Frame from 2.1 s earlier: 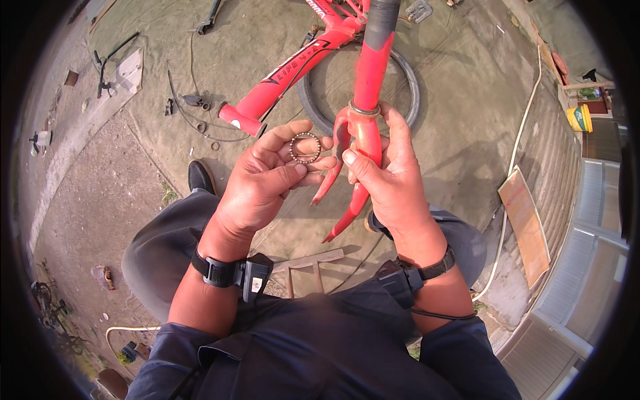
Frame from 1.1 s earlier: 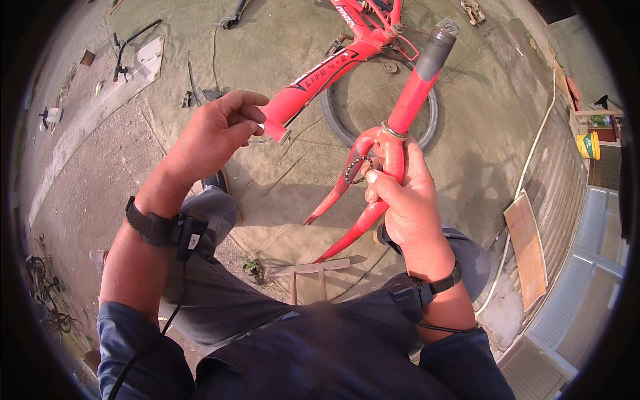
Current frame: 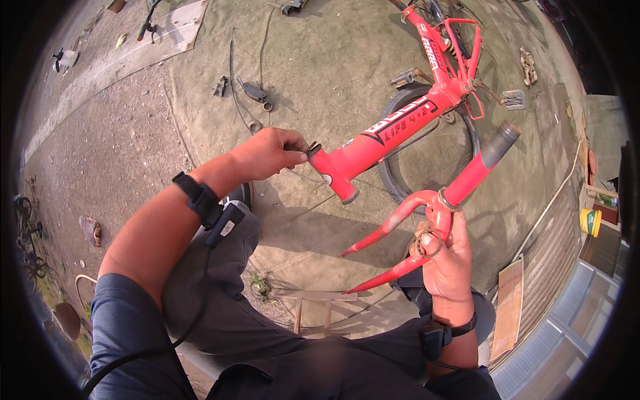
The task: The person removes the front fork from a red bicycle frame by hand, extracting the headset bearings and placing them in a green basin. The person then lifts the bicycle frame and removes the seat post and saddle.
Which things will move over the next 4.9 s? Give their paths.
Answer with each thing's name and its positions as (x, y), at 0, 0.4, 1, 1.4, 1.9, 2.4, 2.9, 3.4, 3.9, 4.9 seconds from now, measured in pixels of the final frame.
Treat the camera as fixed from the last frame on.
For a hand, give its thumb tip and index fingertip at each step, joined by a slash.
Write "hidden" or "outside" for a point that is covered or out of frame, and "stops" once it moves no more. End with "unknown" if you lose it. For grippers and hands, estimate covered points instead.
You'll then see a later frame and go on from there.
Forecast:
red bicycle front fork: (440, 210) (440, 209) (451, 234) (457, 257) (456, 261) (457, 280) (457, 284) (460, 287) (444, 284) (518, 200)
headset ball bearing ring: (424, 244) (428, 242) (416, 256) (426, 283) (426, 287) (433, 298) (434, 298) (437, 306) (417, 301) (354, 256)
headset ball bearing ring: (314, 149) (297, 132) (408, 240) (427, 284) (431, 296) (429, 296) (428, 297) (433, 306) (414, 299) (351, 253)
left hand: (305, 157)/(305, 157) (290, 139)/(293, 141) (391, 252)/(396, 245) (415, 301)/(416, 291) (423, 312)/(424, 309) (414, 309)/(416, 308) (405, 310)/(417, 309) (402, 310)/(412, 297) (417, 305)/(414, 280) (352, 255)/(353, 246)
right hand: (427, 235)/(437, 195) (428, 231)/(438, 191) (432, 263)/(452, 212) (437, 285)/(459, 237) (438, 290)/(460, 238) (447, 315)/(453, 252) (440, 325)/(454, 253) (439, 329)/(459, 254) (413, 319)/(454, 258) (520, 211)/(513, 181)

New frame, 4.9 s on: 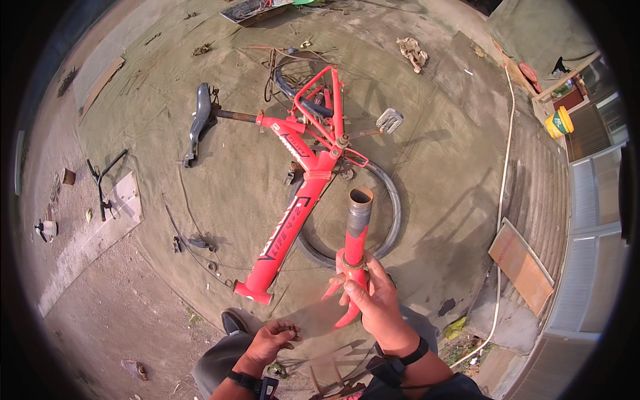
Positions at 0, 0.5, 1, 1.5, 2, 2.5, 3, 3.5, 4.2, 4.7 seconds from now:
red bicycle front fork: (353, 270) (588, 235) (603, 204) (553, 77) (478, 11) outside outside outside outside outside
headset ball bearing ring: (295, 333) hidden hidden hidden hidden outside hidden hidden hidden hidden
headset ball bearing ring: (292, 332) hidden hidden hidden hidden outside hidden hidden hidden hidden
left hand: (292, 334)/(294, 327) (308, 346)/(298, 332) (426, 202)/(405, 198) (426, 25)/(414, 29) outside outside outside outside outside (347, 0)/(340, 10)
right hand: (347, 284)/(351, 252) (582, 241)/(570, 231) (597, 206)/(589, 208) (551, 82)/(546, 89) (478, 18)/(481, 24) outside outside outside outside outside

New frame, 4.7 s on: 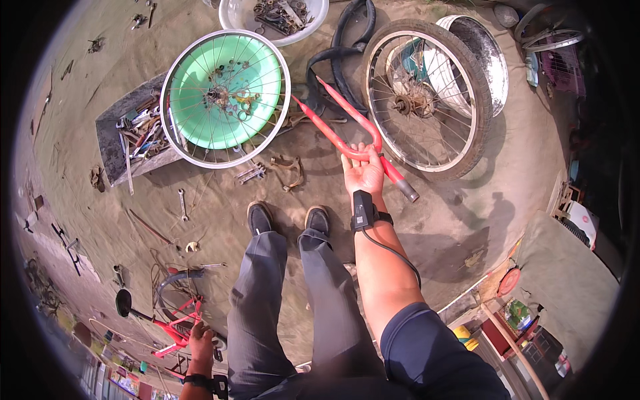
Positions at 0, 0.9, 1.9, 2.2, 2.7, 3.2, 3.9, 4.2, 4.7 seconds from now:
red bicycle front fork: (365, 148) (322, 130) stops
left hand: (209, 331)/(203, 321) (214, 342)/(207, 329) (302, 394)/(300, 386) outside/(294, 395) outside outside outside outside outside
right hand: (373, 145)/(367, 145) (376, 244)/(375, 233) (228, 357)/(224, 336) (211, 381)/(208, 367) (187, 378)/(186, 368) (203, 392)/(202, 383) (211, 397)/(211, 390) (206, 399)/(205, 393) outside/(206, 396)

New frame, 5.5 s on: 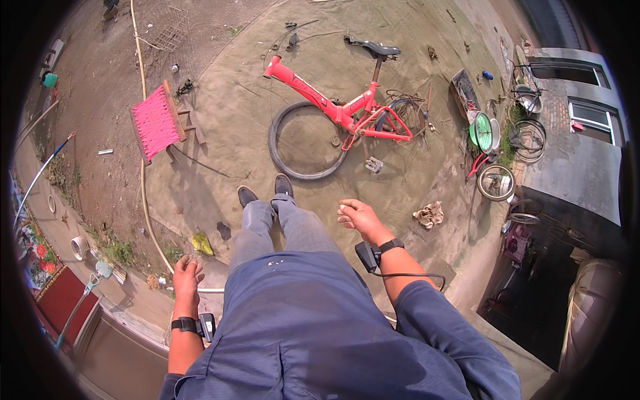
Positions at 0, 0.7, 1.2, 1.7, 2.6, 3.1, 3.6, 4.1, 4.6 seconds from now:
folding stool with pink woven seat: (157, 123) (157, 123) (157, 123) (157, 123) (157, 123) (157, 123) (159, 123) (153, 136) (161, 138)
left hand: (194, 261)/(188, 256) (197, 252)/(190, 246) (196, 252)/(188, 246) (192, 249)/(184, 243) (177, 207)/(168, 200) (170, 127)/(167, 124) (170, 105)/(166, 98) (155, 106)/(149, 100) (157, 113)/(152, 114)
right hand: (341, 207)/(339, 203) (347, 219)/(343, 216) (344, 217)/(341, 214) (342, 218)/(339, 214) (357, 190)/(352, 190) (343, 191)/(340, 194) (295, 170)/(295, 178) (287, 169)/(286, 174) (285, 163)/(285, 171)

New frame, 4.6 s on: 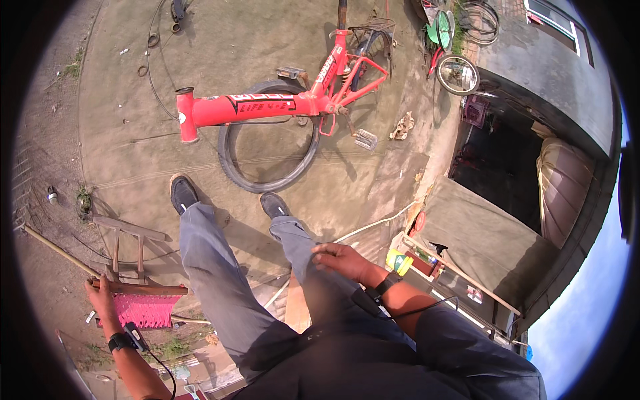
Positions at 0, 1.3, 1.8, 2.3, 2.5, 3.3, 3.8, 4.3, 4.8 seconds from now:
red bicycle frame with saddle: (303, 104) (303, 104) (303, 104) (303, 104) (303, 104) (305, 99) (311, 117) (305, 128) (298, 131)
folding stool with pink woven seat: (143, 305) (312, 293) (296, 265) (280, 254) stops
left hand: (99, 276)/(96, 279) (240, 298)/(237, 296) (226, 280)/(223, 279) (162, 209)/(148, 208) (168, 132)/(150, 128) (174, 109)/(172, 109) (203, 169)/(201, 166) (211, 181)/(211, 187) (218, 191)/(213, 198)
right hand: (318, 257)/(312, 252) (355, 210)/(344, 205) (347, 191)/(337, 187) (335, 198)/(325, 195) (335, 202)/(325, 197) (330, 199)/(321, 196) (331, 188)/(319, 185) (327, 190)/(317, 188) (334, 167)/(323, 166)

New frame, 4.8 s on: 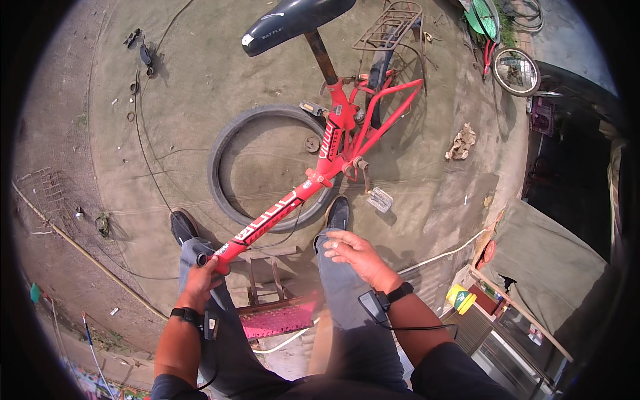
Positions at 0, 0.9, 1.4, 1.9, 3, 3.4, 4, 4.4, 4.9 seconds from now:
red bicycle frame with saddle: (317, 179) (320, 176) (321, 180) (313, 157) (280, 135) (278, 134) (275, 122) (276, 126) (266, 135)
left hand: (216, 257)/(218, 259) (217, 259)/(212, 255) (229, 275)/(222, 271) (181, 265)/(172, 255) (113, 198)/(107, 188) (108, 187)/(96, 167) (96, 165)/(94, 154) (80, 190)/(82, 165) (88, 169)/(85, 172)
right hand: (336, 242)/(329, 234) outside outside/(413, 3) (564, 146)/(555, 135) (472, 238)/(456, 224) (490, 226)/(488, 206) (507, 217)/(498, 201) (509, 208)/(501, 193) (507, 196)/(497, 179)

